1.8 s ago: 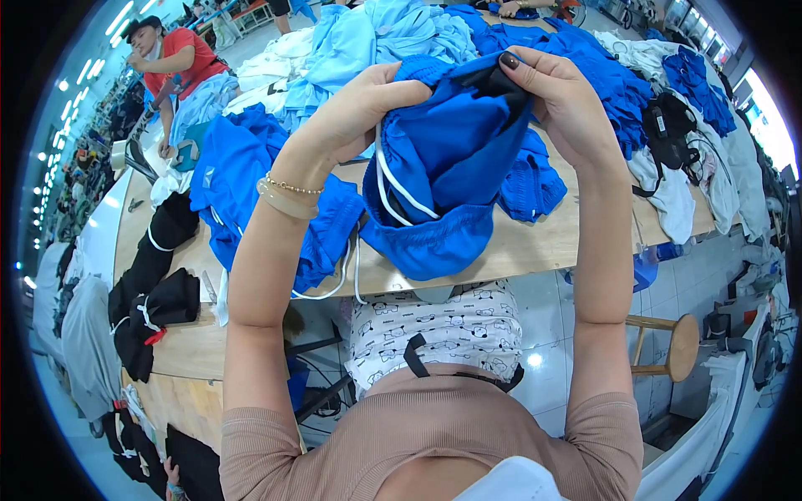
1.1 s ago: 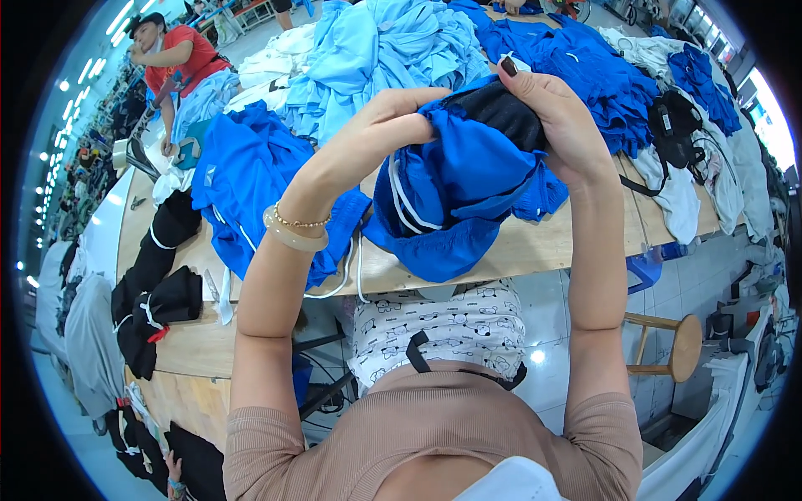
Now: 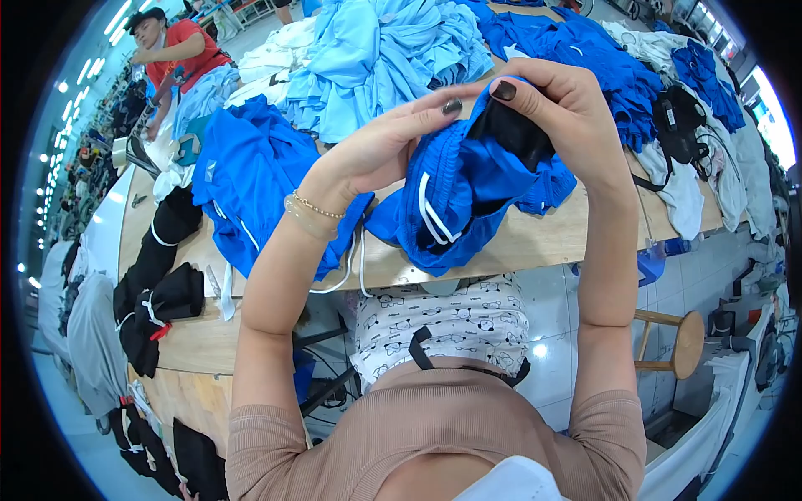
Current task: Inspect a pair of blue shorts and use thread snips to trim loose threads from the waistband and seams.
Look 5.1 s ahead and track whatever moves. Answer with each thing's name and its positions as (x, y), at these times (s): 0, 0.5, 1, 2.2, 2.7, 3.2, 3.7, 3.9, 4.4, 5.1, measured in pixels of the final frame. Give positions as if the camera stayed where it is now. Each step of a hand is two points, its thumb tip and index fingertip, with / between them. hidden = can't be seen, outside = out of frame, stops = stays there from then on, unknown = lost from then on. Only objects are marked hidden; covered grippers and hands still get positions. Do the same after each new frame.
blue shorts with white drawstring: (461, 185) (447, 174) (465, 187) (463, 174) (455, 175) (459, 175) (464, 217) (458, 231) (469, 241) (465, 233)
left hand: (455, 103)/(471, 91) (438, 119)/(461, 40) (438, 129)/(484, 80) (410, 142)/(406, 129) (411, 133)/(416, 115) (415, 139)/(426, 126) (424, 205)/(432, 200) (423, 223)/(430, 217) (468, 231)/(470, 220) (462, 222)/(469, 219)
right hand: (501, 90)/(492, 96) (503, 176)/(505, 155) (505, 137)/(474, 121) (515, 124)/(503, 111) (515, 129)/(504, 120) (524, 126)/(509, 117) (503, 202)/(487, 187) (495, 217)/(480, 210) (489, 226)/(489, 224) (603, 184)/(603, 175)

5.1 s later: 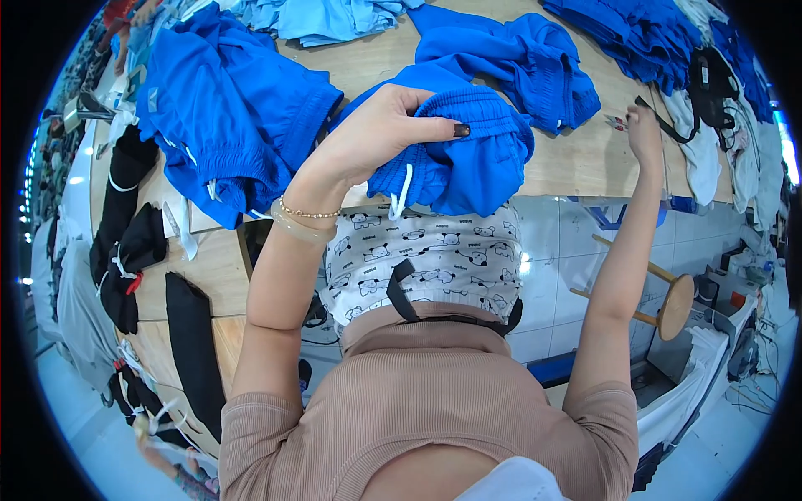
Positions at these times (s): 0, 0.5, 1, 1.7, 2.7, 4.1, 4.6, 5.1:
blue shorts with white drawstring: (461, 148) (460, 139) (447, 136) (450, 133) (452, 126) (461, 123) (467, 140) (463, 122)
red-handled thread snips: (617, 123) (622, 136) (515, 153) (512, 151) (508, 156) (530, 151) (555, 97) (594, 56)
left hand: (459, 133)/(467, 129) (456, 129)/(465, 114) (457, 124)/(460, 120) (458, 122)/(458, 122) (466, 121)/(474, 110) (476, 129)/(480, 126) (458, 155)/(461, 141) (410, 110)/(429, 82)
right hand: (624, 114)/(625, 105) (620, 141)/(623, 137) (522, 167)/(523, 153) (521, 163)/(522, 154) (542, 152)/(489, 161) (549, 149)/(517, 164) (519, 119)/(523, 114) (568, 66)/(577, 87)

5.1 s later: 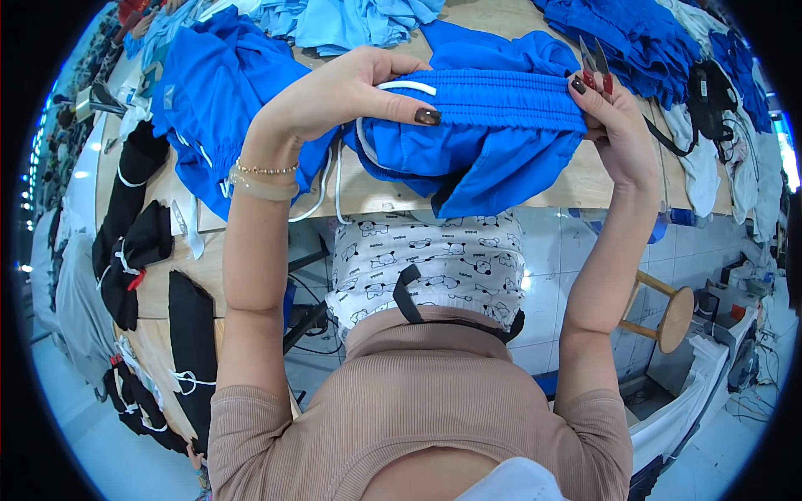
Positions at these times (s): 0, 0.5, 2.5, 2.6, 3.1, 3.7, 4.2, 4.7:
red-handled thread snips: (597, 73) (596, 69) (516, 176) (513, 174) (509, 171) (503, 172) (502, 175) (517, 181)
left hand: (429, 117)/(446, 93) (432, 109)/(446, 99) (472, 137)/(470, 129) (471, 136)/(470, 128) (471, 136)/(469, 125) (473, 129)/(469, 130) (474, 131)/(468, 133) (458, 145)/(452, 146)
right hand: (573, 82)/(581, 102) (573, 79)/(579, 95) (505, 177)/(493, 182) (503, 176)/(491, 183) (497, 175)/(489, 180) (529, 157)/(482, 183) (513, 160)/(492, 191) (536, 169)/(493, 187)

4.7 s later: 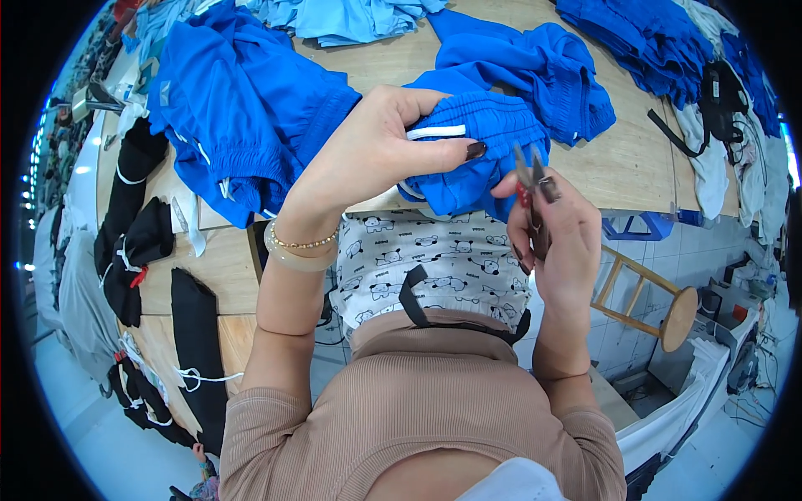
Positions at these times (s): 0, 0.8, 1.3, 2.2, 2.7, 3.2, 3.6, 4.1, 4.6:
red-handled thread snips: (531, 190) (504, 199) (503, 192) (504, 200) (503, 193) (518, 189) (514, 193) (507, 195) (506, 192)
left hand: (470, 150)/(463, 150) (457, 161)/(464, 150) stops
right hand: (553, 179)/(505, 195) (523, 182)/(494, 203) (523, 179)/(490, 186) (522, 183)/(495, 199) (525, 180)/(493, 187) (542, 176)/(509, 175) (532, 177)/(503, 193) (526, 179)/(498, 193) (525, 180)/(497, 186)

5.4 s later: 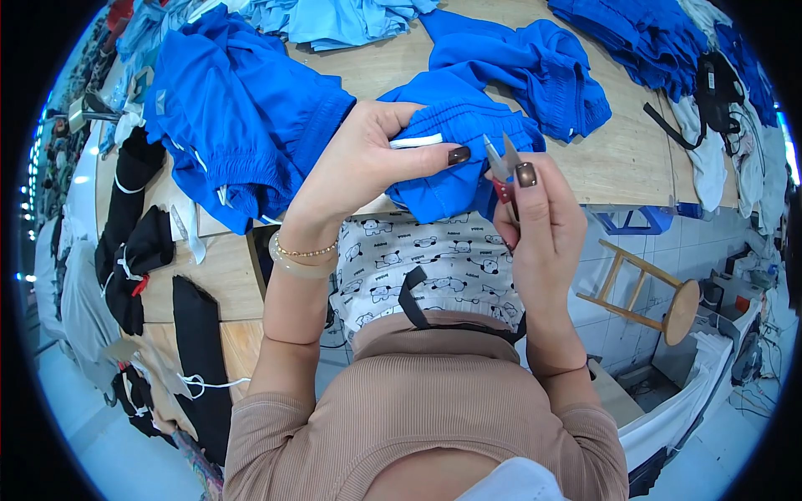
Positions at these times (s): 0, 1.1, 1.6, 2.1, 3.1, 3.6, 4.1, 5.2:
blue shorts with white drawstring: (459, 143) (459, 140) (458, 140) (460, 140) (465, 150) (436, 161) (430, 154) (433, 150)
red-handled thread snips: (505, 183) (522, 176) (539, 196) (512, 195) (583, 180) (511, 169) (490, 197) (470, 194)
left hand: (458, 156)/(457, 150) (458, 151)/(458, 149) (462, 151)/(460, 148) (453, 153)/(457, 151) (443, 174)/(454, 153) (428, 206)/(426, 194) (421, 171)/(423, 170) (429, 173)/(436, 166)
right hand: (523, 175)/(492, 176) (550, 158)/(499, 173) (553, 173)/(511, 206) (542, 173)/(491, 211) (537, 173)/(535, 178) (490, 178)/(477, 175) (496, 196)/(481, 195) (467, 201)/(461, 189)

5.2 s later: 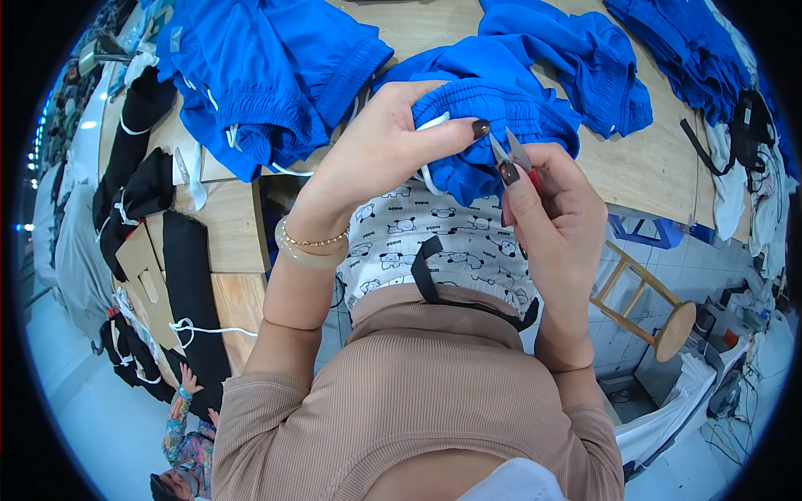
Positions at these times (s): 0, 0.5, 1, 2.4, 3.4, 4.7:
red-handled thread snips: (515, 168) (515, 167) (519, 175) (544, 174) (531, 173) (528, 167)
left hand: (476, 137)/(482, 131) (477, 119)/(484, 126) (485, 121)/(497, 120) (493, 129)/(495, 128) (491, 124)/(498, 117) (492, 120)/(501, 108)
right hand: (511, 175)/(505, 161) (507, 174)/(507, 165) (540, 158)/(506, 166) (545, 173)/(528, 171) (523, 178)/(520, 162) (521, 174)/(518, 168)

